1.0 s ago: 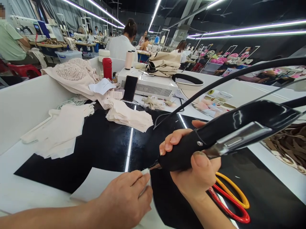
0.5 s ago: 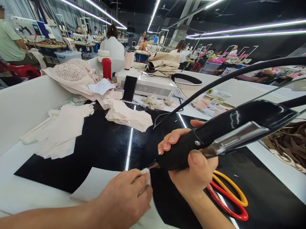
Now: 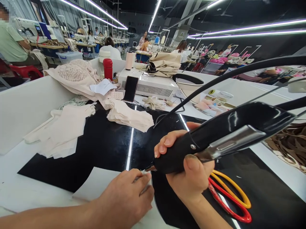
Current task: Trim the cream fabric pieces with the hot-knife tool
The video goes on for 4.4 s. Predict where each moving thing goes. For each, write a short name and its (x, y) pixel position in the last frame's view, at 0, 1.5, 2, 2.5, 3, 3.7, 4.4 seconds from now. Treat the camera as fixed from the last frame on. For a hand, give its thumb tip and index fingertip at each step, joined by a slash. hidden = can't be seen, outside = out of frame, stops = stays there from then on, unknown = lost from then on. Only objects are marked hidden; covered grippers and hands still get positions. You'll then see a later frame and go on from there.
black hot-knife tool: (220, 137) (265, 163) (262, 156) (254, 155) (262, 158) (253, 157) (257, 170)
cream fabric piece: (112, 189) (107, 166) (108, 168) (108, 167) (108, 165) (111, 161) (107, 174)
left hand: (154, 195)/(149, 189) (146, 188)/(143, 187) (152, 191)/(149, 186) (149, 188)/(146, 187) (144, 180)/(143, 181) (132, 165)/(135, 171) (131, 176)/(133, 184)
right hand: (187, 151)/(190, 126) (220, 174)/(218, 142) (219, 167)/(216, 137) (210, 164)/(212, 137) (216, 170)/(214, 140) (207, 169)/(210, 140) (221, 188)/(219, 146)

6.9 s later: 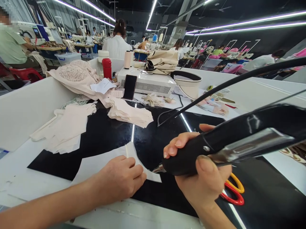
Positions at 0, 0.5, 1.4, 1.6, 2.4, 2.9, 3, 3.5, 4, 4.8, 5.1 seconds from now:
black hot-knife tool: (238, 138) (233, 140) (247, 148) (245, 149) (228, 141) (207, 136) (205, 135) (199, 134) (197, 132) (215, 150) (221, 150)
cream fabric piece: (111, 162) (110, 161) (111, 160) (111, 160) (129, 188) (126, 184) (126, 184) (123, 184) (124, 184) (124, 188) (124, 189)
left hand: (138, 171)/(139, 176) (137, 170)/(138, 175) (136, 169)/(138, 174) (134, 168)/(138, 174) (129, 171)/(132, 178) (139, 179)/(145, 160) (139, 180)/(144, 160) (134, 178)/(141, 162) (135, 179)/(141, 163) (135, 181)/(144, 161) (136, 181)/(145, 160)
right hand: (195, 149)/(200, 128) (193, 151)/(200, 129) (200, 159)/(205, 133) (203, 160)/(207, 134) (197, 148)/(200, 127) (182, 140)/(186, 133) (180, 140)/(184, 133) (173, 140)/(179, 134) (171, 137)/(176, 132) (186, 164)/(182, 146) (186, 164)/(185, 145)

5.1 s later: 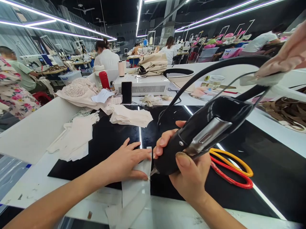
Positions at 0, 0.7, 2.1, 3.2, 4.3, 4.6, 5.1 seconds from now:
black hot-knife tool: (202, 134) (196, 133) (196, 130) (196, 124) (176, 116) (175, 118) (190, 120)
cream fabric piece: (135, 191) (136, 190) (136, 174) (133, 183) (134, 183) stops
left hand: (146, 182)/(152, 160) (146, 181)/(153, 160) (124, 168)/(138, 172) (139, 162)/(143, 163) (138, 162)/(144, 164) (137, 162)/(142, 164) (142, 170)/(144, 172)
right hand: (175, 150)/(176, 135) (172, 146)/(174, 134) (171, 143)/(175, 126) (174, 135)/(180, 115) (157, 127)/(163, 116) (154, 127)/(164, 113) (166, 131)/(174, 116)

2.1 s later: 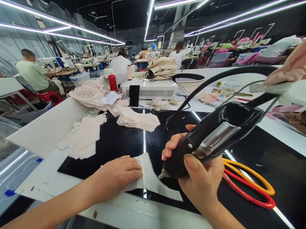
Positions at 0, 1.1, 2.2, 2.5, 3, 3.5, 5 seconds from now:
black hot-knife tool: (209, 138) (200, 131) (178, 122) (179, 124) (197, 127) (189, 130) (236, 153)
cream fabric piece: (141, 178) (137, 188) (139, 187) (138, 187) (140, 188) (139, 188) (125, 170)
left hand: (129, 171)/(143, 177) (144, 167)/(149, 168) (143, 167)/(149, 169) (143, 166)/(148, 169) (147, 175)/(149, 178) (146, 176)/(148, 179) (149, 185)/(153, 187)
right hand: (183, 150)/(186, 133) (186, 142)/(192, 122) (167, 133)/(174, 122) (164, 132)/(174, 119) (177, 137)/(185, 122) (168, 141)/(175, 127) (202, 168)/(209, 143)

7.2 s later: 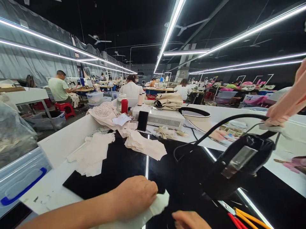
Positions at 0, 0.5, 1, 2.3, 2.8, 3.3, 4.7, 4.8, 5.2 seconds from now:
cream fabric piece: (141, 213) (145, 143) (144, 145) stops
cream fabric piece: (93, 151) (93, 151) (93, 151) (110, 145) (127, 177) (131, 193) (135, 191) (135, 191) (128, 192)
left hand: (153, 196)/(150, 201) (140, 130)/(143, 128) (138, 134)/(136, 132) (108, 141)/(104, 145) (126, 157)/(125, 161) (145, 174)/(133, 177) (143, 216)/(147, 213) (143, 215)/(147, 215) (142, 212)/(150, 215)

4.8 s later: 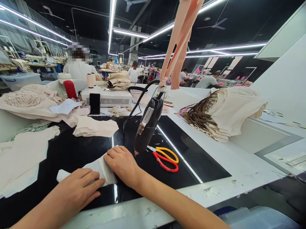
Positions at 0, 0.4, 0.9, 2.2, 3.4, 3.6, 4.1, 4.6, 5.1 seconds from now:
black hot-knife tool: (149, 123) (149, 123) (149, 119) (143, 139) (142, 140) (142, 140) (139, 141) (141, 138) (140, 138)
cream fabric piece: (92, 170) (84, 175) (91, 171) stops
left hand: (98, 186)/(104, 182) (98, 183)/(107, 180) (103, 184)/(109, 183) (113, 183)/(113, 192) (114, 181)/(117, 189) (113, 184)/(117, 188) stops
right hand: (105, 158)/(106, 161) (132, 156)/(132, 156) (130, 123)/(140, 116) (121, 158)/(131, 136) (120, 160)/(130, 139) (120, 158)/(131, 138) (120, 159)/(131, 136) (122, 151)/(133, 134) (121, 152)/(130, 135)

